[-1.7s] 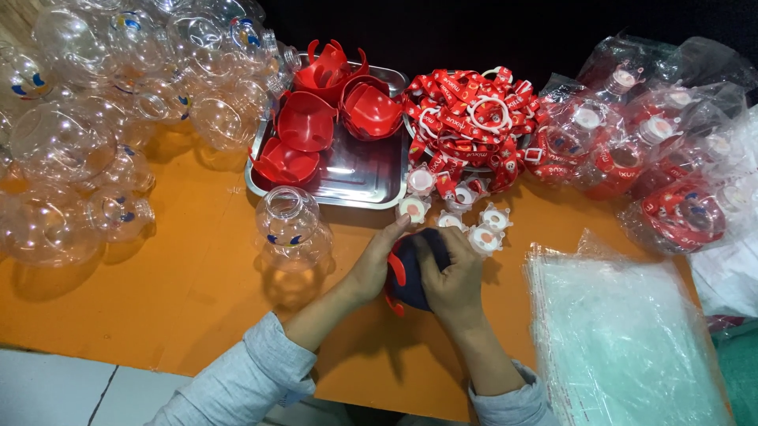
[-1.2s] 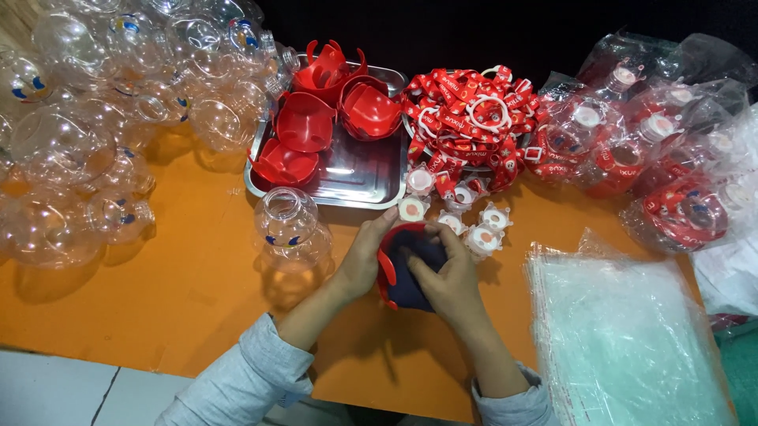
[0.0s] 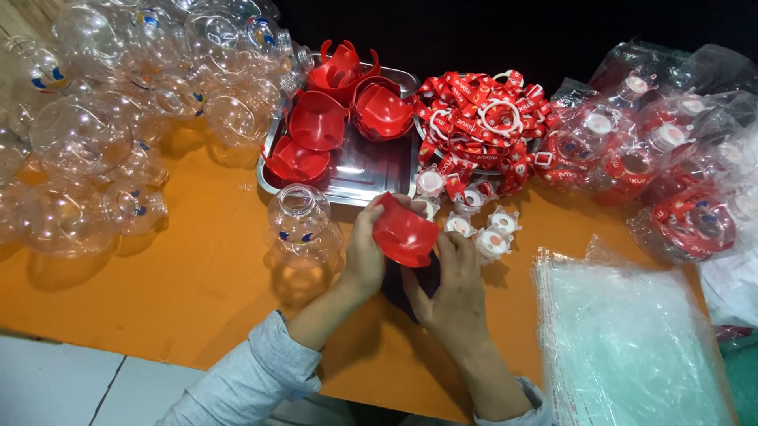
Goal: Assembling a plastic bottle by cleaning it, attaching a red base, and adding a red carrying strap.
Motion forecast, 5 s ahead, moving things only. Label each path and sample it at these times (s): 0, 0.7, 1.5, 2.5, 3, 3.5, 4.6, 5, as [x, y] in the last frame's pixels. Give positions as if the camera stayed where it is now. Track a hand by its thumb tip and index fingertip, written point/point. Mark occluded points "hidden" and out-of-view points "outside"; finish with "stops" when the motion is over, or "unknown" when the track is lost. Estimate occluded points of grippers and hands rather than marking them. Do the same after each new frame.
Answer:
clear plastic bottle with cartoon face: [303, 231] [303, 231] [303, 231] [325, 269] [328, 291] [360, 302] [360, 269] [358, 270]
red plastic bottle base: [405, 233] [431, 255] [425, 262] [385, 299] [380, 316] [386, 300] [358, 270] [358, 272]
dark navy cloth: [411, 284] [424, 263] stops
left hand: [381, 207]/[404, 201] [396, 238]/[419, 240] outside [349, 288]/[322, 225] [354, 312]/[332, 256] [374, 331]/[358, 251] [374, 320]/[336, 246] [378, 323]/[331, 246]
right hand: [407, 269]/[432, 229] [457, 279]/[443, 274] [418, 302]/[427, 250] [369, 313]/[384, 293] [378, 304]/[388, 308] [405, 297]/[393, 254] [356, 315]/[372, 247] [354, 317]/[370, 255]

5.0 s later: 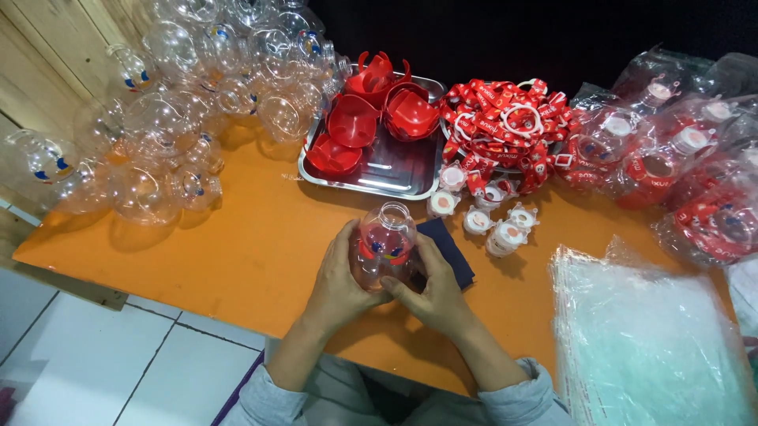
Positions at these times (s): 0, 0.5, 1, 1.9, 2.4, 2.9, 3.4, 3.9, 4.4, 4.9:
clear plastic bottle with cartoon face: [383, 248] [380, 248] [383, 250] [390, 233] stops
red plastic bottle base: [383, 250] [377, 247] [381, 248] [389, 231] [386, 226] stops
red printed strap with white ring: [521, 123] [521, 123] [521, 123] [521, 123] [519, 114] [518, 67] outside [553, 184] [478, 275] [462, 306]
left hand: [398, 292]/[360, 222] [395, 289]/[356, 224] [399, 287]/[350, 220] [380, 258]/[337, 204] [352, 232]/[342, 203] [349, 232]/[351, 210] [334, 187]/[344, 166] [558, 104]/[570, 103] [456, 191]/[468, 185] [435, 265]/[455, 243]
right hand: [378, 281]/[394, 230] [382, 284]/[402, 227] [388, 282]/[409, 232] [438, 222]/[443, 206] [516, 112]/[544, 111] [549, 38]/[542, 51] outside [599, 78]/[569, 96] [572, 212]/[543, 208] [514, 252]/[494, 243]

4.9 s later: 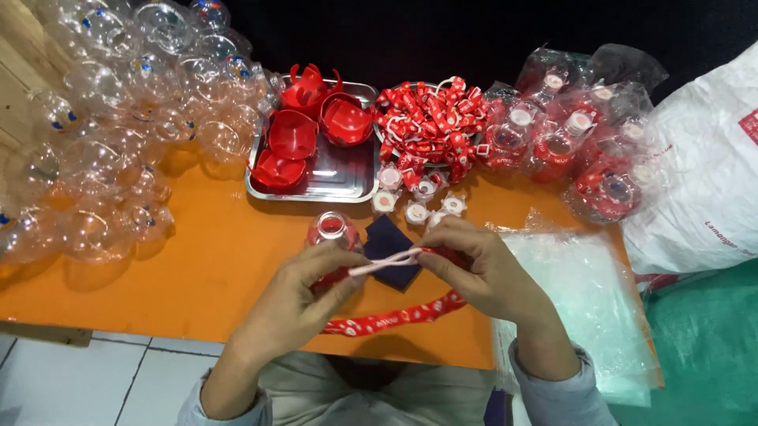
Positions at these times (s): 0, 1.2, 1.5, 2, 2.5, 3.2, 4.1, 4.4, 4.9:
red printed strap with white ring: [388, 302] [337, 295] [337, 296] [335, 297] [333, 293] [339, 294] [341, 297] [344, 301] [343, 304]
left hand: [359, 275]/[373, 255] [314, 234]/[310, 241] [314, 231]/[313, 235] [310, 230]/[313, 221] [308, 230]/[313, 229] [316, 234]/[317, 238] [315, 243]/[316, 250] [313, 242]/[312, 254] [309, 256]/[316, 264]
right hand: [419, 255]/[405, 249] [345, 238]/[352, 243] [336, 226]/[346, 238] [339, 223]/[344, 237] [343, 228]/[346, 242] [350, 227]/[354, 240] [355, 237]/[358, 247] [362, 242]/[360, 265] [358, 246]/[354, 270]

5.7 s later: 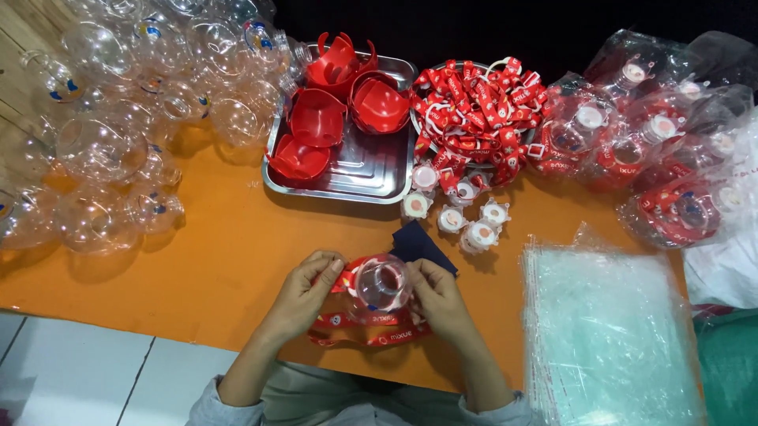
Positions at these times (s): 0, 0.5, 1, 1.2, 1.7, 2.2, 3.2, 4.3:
clear plastic bottle with cartoon face: [380, 290] [370, 293] [373, 290] [373, 290] [373, 290] [380, 281] [415, 335] [415, 335]
red plastic bottle base: [377, 278] [368, 281] [371, 280] [371, 280] [371, 280] [376, 273] [412, 323] [412, 323]
red printed strap with white ring: [370, 325] [363, 328] [372, 329] [372, 324] [371, 326] [377, 316] [349, 325] [359, 323]
left hand: [341, 261]/[344, 285] [336, 288]/[338, 288] [311, 279]/[317, 288] [293, 280]/[305, 273] [297, 306]/[305, 286] [274, 296]/[284, 265] [409, 388]/[402, 332] [403, 346]/[413, 348]
right hand: [411, 268]/[402, 285] [399, 301]/[402, 288] [441, 285]/[429, 275] [450, 298]/[437, 265] [455, 293]/[447, 273] [472, 287]/[471, 258] [492, 312]/[453, 283] [428, 349]/[430, 341]

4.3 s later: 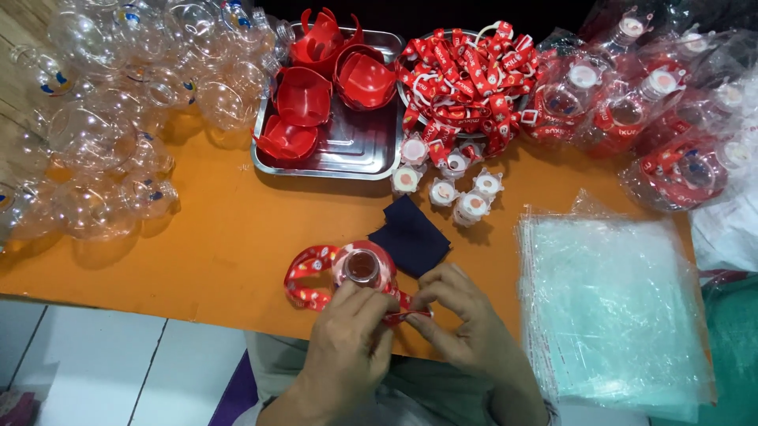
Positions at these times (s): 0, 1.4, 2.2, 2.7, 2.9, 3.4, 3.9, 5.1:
red printed strap with white ring: [338, 293] [359, 254] [381, 267] [379, 273] [383, 261] [397, 269] [412, 274] [395, 241]
left hand: [383, 315]/[392, 316] [266, 213]/[280, 180] [305, 263]/[307, 255] [317, 269]/[320, 254] [315, 266]/[316, 265] [321, 272]/[331, 277] [371, 275]/[373, 246] [316, 231]/[340, 207]
right hand: [407, 316]/[410, 309] [469, 270]/[466, 301] [502, 260]/[488, 286] [501, 261]/[492, 290] [504, 256]/[493, 279] [506, 250]/[492, 266] [483, 253]/[471, 269] [500, 233]/[487, 255]

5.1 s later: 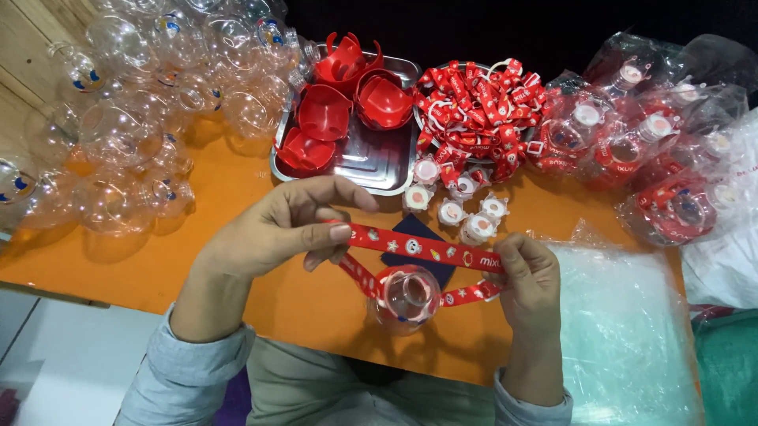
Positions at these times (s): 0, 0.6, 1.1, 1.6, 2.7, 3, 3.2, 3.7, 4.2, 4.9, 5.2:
clear plastic bottle with cartoon face: [405, 298] [405, 298] [405, 298] [405, 298] [405, 298] [390, 283] [392, 281] [383, 268] [378, 265] stops
red plastic bottle base: [402, 288] [402, 288] [402, 288] [402, 288] [402, 288] [390, 270] [390, 270] [381, 264] [377, 262] stops
red printed strap with white ring: [415, 248] [412, 247] [404, 227] [401, 252] [386, 332] [383, 334] [384, 325] [382, 311] [383, 304] stops
left hand: [347, 233]/[369, 212] [348, 251]/[370, 211] [323, 223]/[337, 201] [314, 243]/[315, 240] [385, 339]/[388, 333] [387, 342]/[387, 334] [390, 338]/[377, 323] [386, 326]/[379, 310] [386, 317]/[384, 311] stops
right hand: [510, 248]/[496, 269] [495, 298]/[509, 293] [497, 253]/[503, 221] [488, 269]/[487, 253] [410, 336]/[418, 319] [402, 336]/[415, 328] [403, 329]/[419, 330] [401, 319]/[390, 313] [389, 322]/[391, 316] [390, 319]/[393, 314] [400, 306]/[402, 311]

